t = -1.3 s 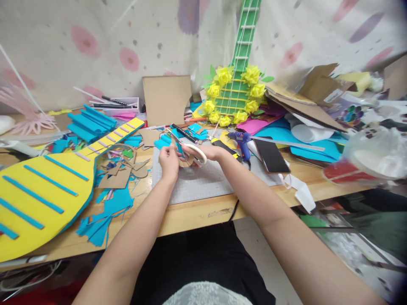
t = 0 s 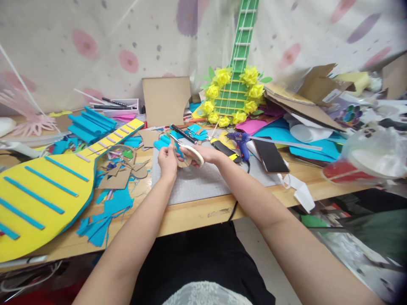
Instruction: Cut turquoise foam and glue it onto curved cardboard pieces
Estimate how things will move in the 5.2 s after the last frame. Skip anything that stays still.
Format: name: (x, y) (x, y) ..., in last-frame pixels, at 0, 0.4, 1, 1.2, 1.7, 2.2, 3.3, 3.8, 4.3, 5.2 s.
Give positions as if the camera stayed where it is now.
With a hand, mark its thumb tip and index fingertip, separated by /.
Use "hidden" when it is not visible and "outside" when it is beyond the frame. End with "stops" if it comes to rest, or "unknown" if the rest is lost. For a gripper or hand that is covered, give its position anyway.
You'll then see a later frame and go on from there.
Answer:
curved cardboard piece with turquoise foam backing: (178, 154) (179, 155) (172, 153) (172, 150) (174, 145) (177, 148) (182, 145) (181, 145) (180, 149) (177, 148)
left hand: (171, 143)/(173, 151) (169, 141)/(169, 144) (166, 141)/(162, 140) (171, 139)/(167, 138) (183, 147)/(178, 146) (179, 144)/(177, 142) (181, 145)/(179, 146) (179, 147)/(177, 146) (183, 149)/(179, 148) (177, 149)/(174, 148)
right hand: (177, 151)/(188, 161) (186, 147)/(196, 149) (180, 150)/(183, 148) (181, 149)/(186, 148) (184, 148)/(188, 149) (191, 147)/(191, 147) (198, 142)/(197, 141) (199, 144)/(197, 142) (199, 149)/(194, 146) (198, 145)/(195, 138)

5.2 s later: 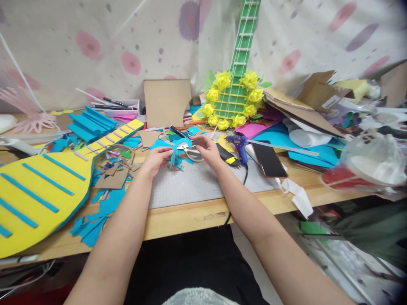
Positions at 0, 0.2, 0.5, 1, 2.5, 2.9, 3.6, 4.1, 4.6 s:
curved cardboard piece with turquoise foam backing: (175, 149) (161, 137) (154, 134) (157, 134) (159, 137) (159, 138) (160, 138) (161, 138) (166, 139)
blue hot glue gun: (238, 145) (238, 145) (240, 145) (241, 137) (191, 146) stops
left hand: (176, 151)/(173, 149) (160, 143)/(157, 141) (155, 142)/(152, 140) (158, 142)/(155, 140) (160, 142)/(156, 142) (161, 142)/(156, 142) (161, 143)/(157, 142) (163, 143)/(158, 142) (167, 143)/(163, 142)
right hand: (196, 147)/(193, 140) (205, 150)/(207, 151) (234, 157)/(245, 161) (236, 143)/(237, 146) (187, 151)/(194, 159) (187, 152)/(194, 159) (186, 154)/(190, 157) (187, 154)/(189, 155) (187, 153)/(190, 153)

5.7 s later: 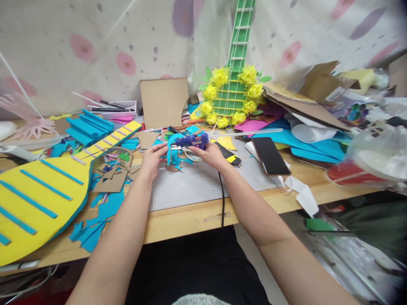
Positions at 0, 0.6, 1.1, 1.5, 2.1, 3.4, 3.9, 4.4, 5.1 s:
curved cardboard piece with turquoise foam backing: (170, 144) (168, 143) (168, 143) (162, 141) (157, 138) (164, 138) (165, 138) (171, 139) (174, 141)
blue hot glue gun: (194, 141) (194, 142) (192, 144) (199, 143) (235, 135) (235, 139) stops
left hand: (171, 147)/(168, 145) (170, 146)/(167, 144) (170, 146)/(166, 144) (164, 143)/(160, 143) (163, 147)/(158, 145) (174, 148)/(168, 149) (177, 149)/(171, 149) (180, 151)/(175, 150) (182, 153)/(177, 151)
right hand: (189, 147)/(190, 145) (189, 148)/(190, 146) (187, 151)/(188, 149) (196, 148)/(202, 156) (230, 140)/(235, 139) (181, 145)/(185, 145) (174, 147)/(180, 144) (172, 147)/(179, 144) (180, 139)/(185, 141)

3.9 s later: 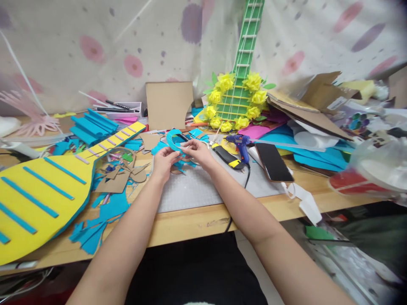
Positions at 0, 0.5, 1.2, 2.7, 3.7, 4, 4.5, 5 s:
curved cardboard piece with turquoise foam backing: (170, 140) (176, 141) (179, 143) (182, 151) (181, 150) (176, 147) (170, 139) (167, 139)
curved turquoise foam cutout: hidden hidden (191, 158) (187, 168) (183, 168) (178, 160) stops
left hand: (182, 152)/(176, 151) (185, 153)/(179, 152) (186, 156)/(182, 153) (184, 153)/(182, 152) (182, 150)/(183, 153) (177, 156)/(176, 143) (172, 146)/(169, 144) (168, 143)/(165, 141)
right hand: (179, 149)/(184, 147) (177, 149)/(183, 146) (185, 141)/(189, 144) (187, 143)/(189, 145) (185, 146)/(187, 148) (192, 141)/(194, 143) (192, 148)/(195, 150) (237, 152)/(245, 149)

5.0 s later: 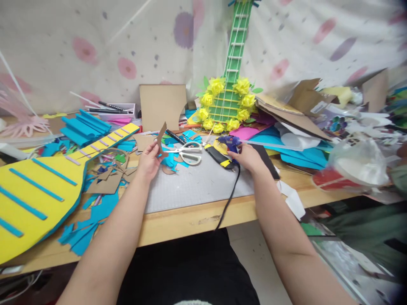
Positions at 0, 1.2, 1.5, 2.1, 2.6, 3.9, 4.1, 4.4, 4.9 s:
curved cardboard piece with turquoise foam backing: (160, 140) (163, 142) (165, 143) (166, 144) stops
blue hot glue gun: (231, 145) (192, 142) (191, 143) stops
left hand: (161, 144)/(159, 142) (162, 145)/(160, 146) (162, 148)/(162, 147) stops
right hand: (228, 153)/(236, 150) (188, 147)/(192, 155) (186, 149)/(188, 150) (185, 151)/(187, 147) stops

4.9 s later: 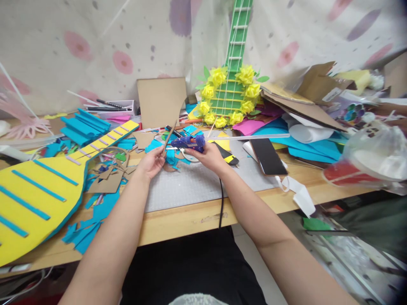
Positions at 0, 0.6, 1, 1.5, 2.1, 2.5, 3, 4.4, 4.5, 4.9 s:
curved cardboard piece with turquoise foam backing: (168, 140) (168, 142) (167, 145) (167, 149) (167, 149) (167, 149) (166, 147) (166, 145) (168, 144) (166, 148)
blue hot glue gun: (191, 143) (190, 146) (189, 149) (189, 149) (190, 148) (192, 146) (204, 137) (234, 140) stops
curved turquoise foam cutout: (171, 158) (171, 158) (171, 158) (171, 158) (171, 158) (171, 158) (171, 158) (184, 135) (188, 136) (184, 144)
left hand: (163, 147)/(163, 147) (164, 147)/(164, 147) (165, 148)/(165, 147) (168, 147)/(167, 148) (168, 147)/(167, 147) (168, 147)/(167, 147) (163, 147)/(163, 147) (171, 153)/(173, 148) (172, 150)/(173, 147) (176, 149)/(171, 151)
right hand: (185, 150)/(187, 146) (185, 154)/(186, 149) (186, 157)/(185, 152) (187, 158)/(186, 153) (187, 157)/(188, 151) (188, 154)/(189, 150) (201, 144)/(203, 140) (174, 148)/(180, 142) (176, 147)/(183, 143) (176, 146)/(182, 146)

